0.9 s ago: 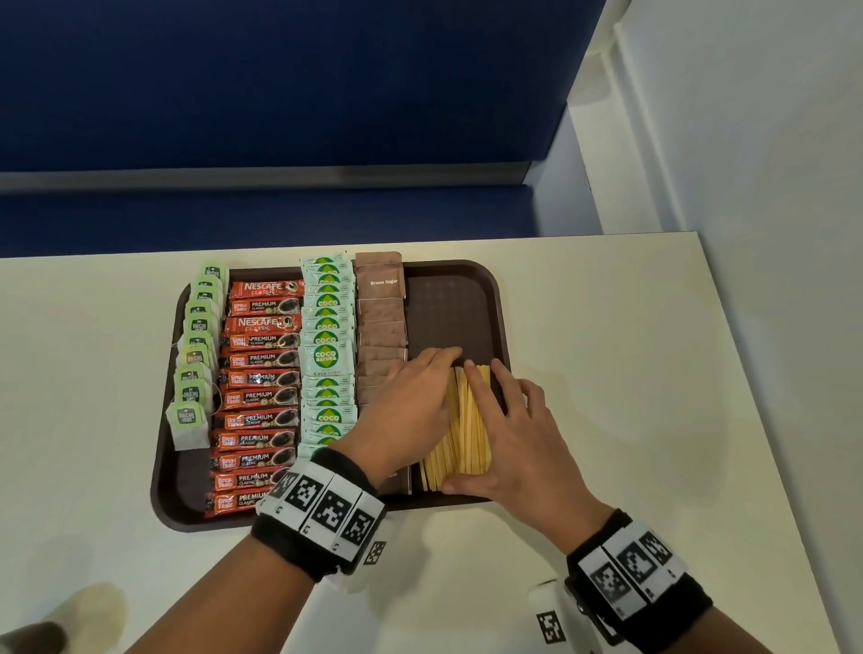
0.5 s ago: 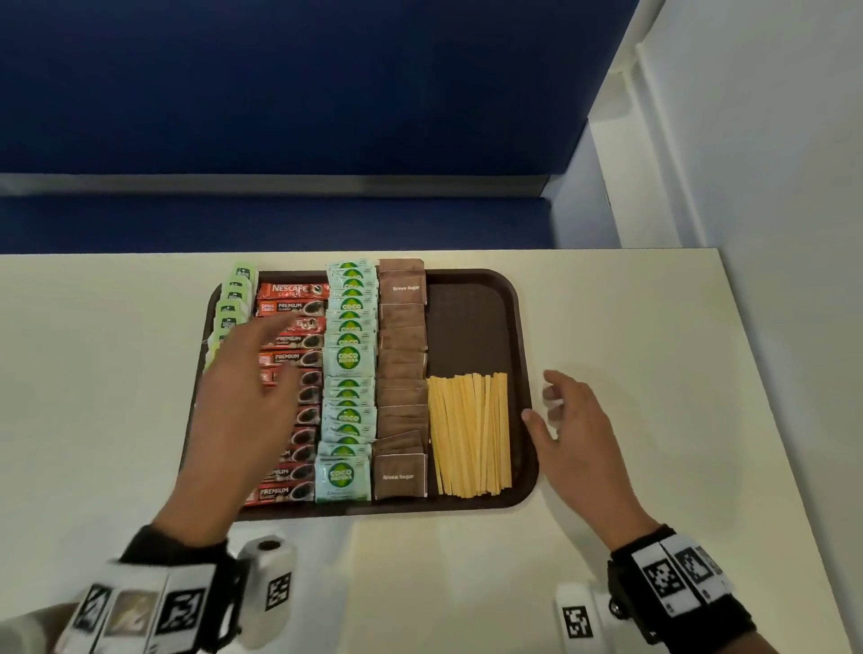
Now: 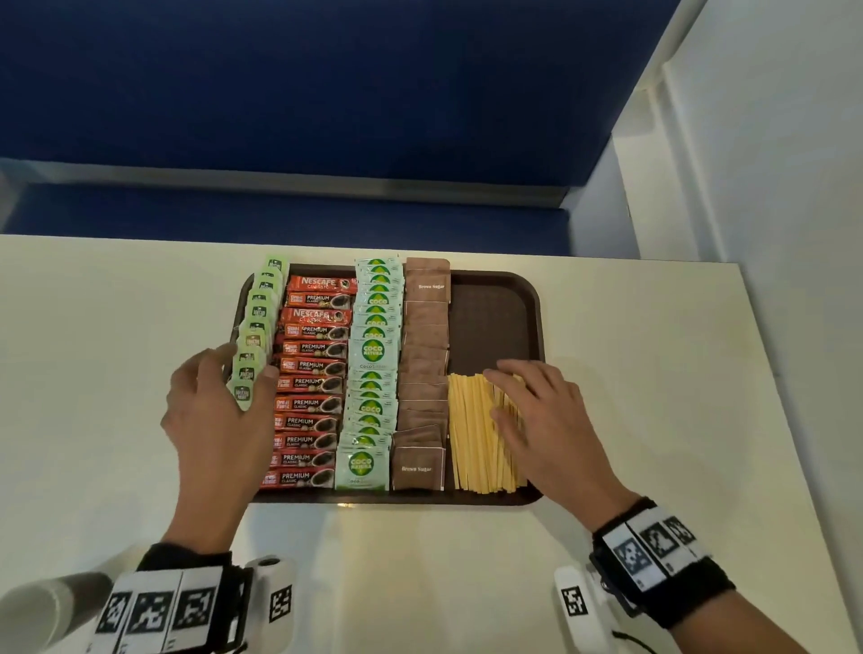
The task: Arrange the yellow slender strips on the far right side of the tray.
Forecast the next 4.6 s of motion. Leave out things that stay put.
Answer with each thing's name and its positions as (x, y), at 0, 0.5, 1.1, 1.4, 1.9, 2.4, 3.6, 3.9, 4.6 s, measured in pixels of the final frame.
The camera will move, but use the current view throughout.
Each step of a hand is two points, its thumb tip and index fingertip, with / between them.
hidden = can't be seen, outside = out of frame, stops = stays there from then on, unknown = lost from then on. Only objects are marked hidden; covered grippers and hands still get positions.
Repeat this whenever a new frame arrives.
bundle of yellow stir sticks: (483, 433) (489, 432) (489, 432) (490, 432) (492, 432) (485, 432) (714, 414) stops
brown tray of sachets: (384, 383) (384, 383) (384, 383) (384, 383) (384, 383) (384, 383) (388, 390) (463, 383) (573, 373)
left hand: (268, 374)/(239, 352) (488, 463)/(462, 408) (461, 479)/(458, 408) (467, 410)/(473, 360) (466, 398)/(484, 355) (403, 407)/(417, 357) (287, 347)/(254, 378) (382, 343)/(347, 359) (496, 356)/(469, 337)
right hand: (496, 411)/(488, 375) (528, 419)/(527, 379) (527, 401)/(522, 365) (516, 396)/(495, 365) (531, 405)/(514, 372) (503, 469)/(516, 381) (560, 424)/(563, 386) (645, 419)/(649, 385) (771, 406)/(768, 379)

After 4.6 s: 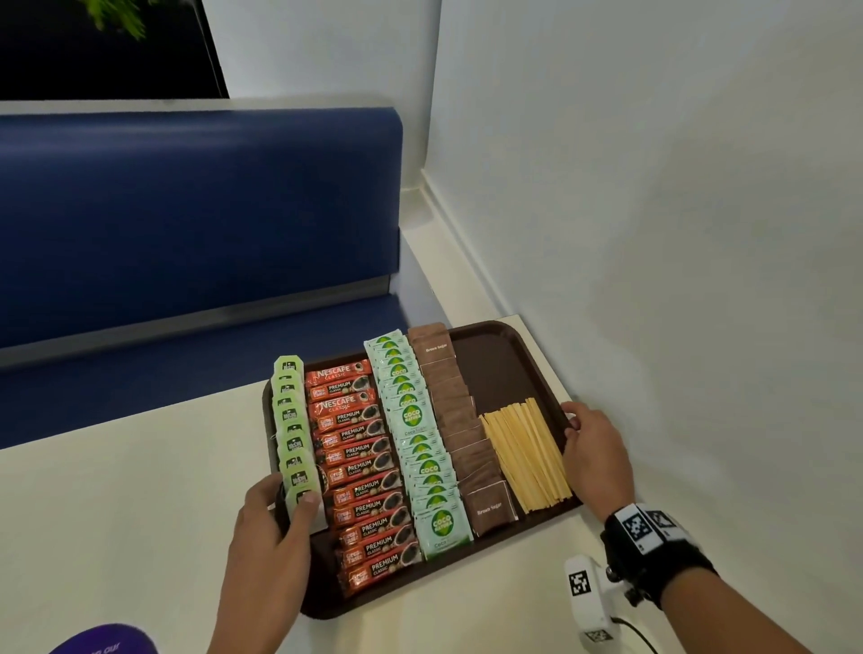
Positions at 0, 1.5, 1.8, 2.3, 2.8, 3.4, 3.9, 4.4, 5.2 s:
brown tray of sachets: (419, 458) (445, 435) stops
stack of paper cups: outside outside outside outside outside (109, 646) (273, 507) stops
stack of paper cups: hidden hidden outside outside outside outside (253, 620) (270, 602) (274, 596)
left hand: (308, 490)/(282, 475) (298, 554)/(270, 513) outside outside outside outside (289, 641)/(237, 604) (297, 635)/(248, 590) (294, 629)/(251, 582)
right hand: (575, 431)/(566, 407) (551, 447)/(548, 423) (389, 582)/(372, 557) outside outside outside (257, 549)/(211, 489) (269, 538)/(214, 486) (274, 533)/(212, 487)

